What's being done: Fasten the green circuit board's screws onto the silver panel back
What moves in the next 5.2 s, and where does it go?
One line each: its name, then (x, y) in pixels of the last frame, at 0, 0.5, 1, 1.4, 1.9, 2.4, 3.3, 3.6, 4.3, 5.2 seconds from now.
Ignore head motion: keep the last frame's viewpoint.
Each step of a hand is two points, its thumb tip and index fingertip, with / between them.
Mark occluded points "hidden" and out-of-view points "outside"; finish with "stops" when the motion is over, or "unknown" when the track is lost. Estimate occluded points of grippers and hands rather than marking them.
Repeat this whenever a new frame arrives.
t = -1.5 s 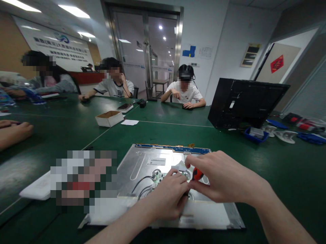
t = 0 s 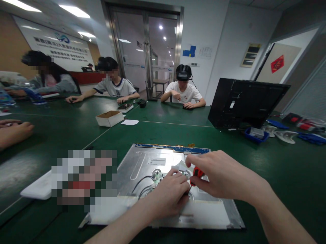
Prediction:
right hand: (194, 178)/(190, 172) (196, 181)/(191, 175) (194, 182)/(191, 175) (194, 181)/(192, 175) (193, 180)/(193, 175) (196, 180)/(193, 176) (197, 179)/(193, 176) (194, 180)/(195, 178) (195, 181)/(191, 173) (197, 179)/(192, 174)

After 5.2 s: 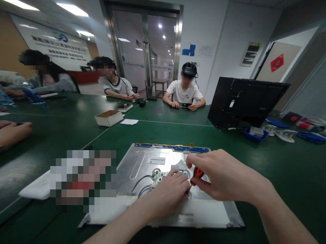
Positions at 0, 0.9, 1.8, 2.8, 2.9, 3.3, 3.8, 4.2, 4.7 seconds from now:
orange-handled screwdriver: (196, 176) (195, 177) (196, 177) (198, 175) (200, 173) (219, 149) (211, 187) (212, 181) (233, 174)
silver display panel: (161, 182) (161, 182) (161, 182) (161, 182) (161, 182) (161, 182) (170, 183) (183, 182) (213, 181)
left hand: (188, 195)/(191, 191) (188, 195)/(190, 193) (188, 195)/(190, 191) (187, 196)/(187, 196) (186, 196)/(188, 196) (178, 182)/(181, 172) (129, 197)/(129, 179) (145, 199)/(144, 179) (189, 209)/(181, 183)
right hand: (197, 178)/(191, 173) (196, 181)/(193, 176) (198, 180)/(193, 177) (193, 179)/(190, 171) (195, 180)/(192, 172) (208, 155)/(214, 153) (206, 182)/(202, 180) (205, 176)/(207, 182) (228, 171)/(228, 174)

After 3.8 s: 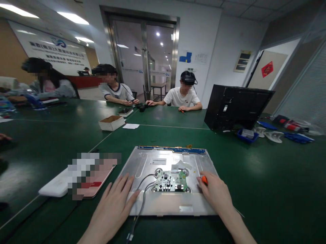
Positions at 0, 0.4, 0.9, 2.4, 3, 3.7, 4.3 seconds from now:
orange-handled screwdriver: (206, 182) (207, 177) (226, 171) (256, 165) (243, 163) (261, 175) (252, 171)
silver display panel: (171, 179) (182, 178) (208, 176) (236, 169) (249, 170) stops
left hand: (135, 192)/(134, 178) (150, 194)/(148, 178) (188, 200)/(180, 180) (226, 190)/(212, 170) (242, 193)/(226, 171) (233, 182)/(227, 171) (229, 179)/(218, 169)
right hand: (202, 177)/(198, 177) (201, 173)/(203, 179) (221, 169)/(221, 171) (248, 165)/(246, 165) (237, 162)/(236, 164) (251, 174)/(250, 176) (244, 170)/(244, 172)

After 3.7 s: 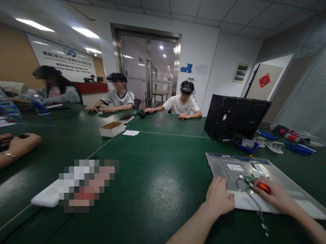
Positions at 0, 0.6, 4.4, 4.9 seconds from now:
orange-handled screwdriver: (264, 188) (254, 184) hidden (214, 233)
silver display panel: (253, 183) (253, 182) (177, 203) (168, 199)
left hand: (235, 196)/(228, 183) (230, 192)/(219, 180) (151, 189)/(155, 176) (139, 177)/(147, 172)
right hand: (254, 187)/(252, 189) (246, 182)/(246, 185) unknown

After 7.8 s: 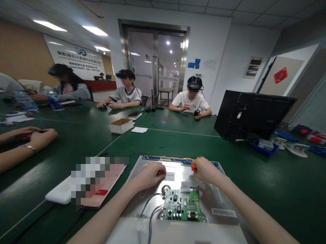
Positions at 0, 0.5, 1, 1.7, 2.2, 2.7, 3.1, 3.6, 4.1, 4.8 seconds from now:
orange-handled screwdriver: (195, 167) (169, 175) (165, 192) (164, 197) (159, 200) (178, 171) (182, 186) (190, 200) (192, 213) (201, 192)
green circuit board: (182, 204) (182, 204) (182, 204) (182, 204) (182, 204) (182, 204) (182, 204) (182, 204) (180, 205) (183, 192)
left hand: (164, 176)/(164, 179) (163, 176)/(163, 178) (161, 177)/(164, 178) (162, 177)/(164, 179) (162, 177)/(163, 178) (165, 170)/(165, 174) (168, 167)/(172, 165) (180, 175)/(176, 181) (169, 167)/(168, 173) (166, 162)/(165, 171)
right hand: (197, 172)/(194, 174) (169, 178)/(167, 178) (166, 197)/(163, 197) (157, 198)/(160, 200) (157, 202)/(157, 200) (176, 172)/(167, 170) (182, 180)/(164, 169) (186, 195)/(172, 185) (184, 222)/(179, 204) (190, 186)/(187, 185)

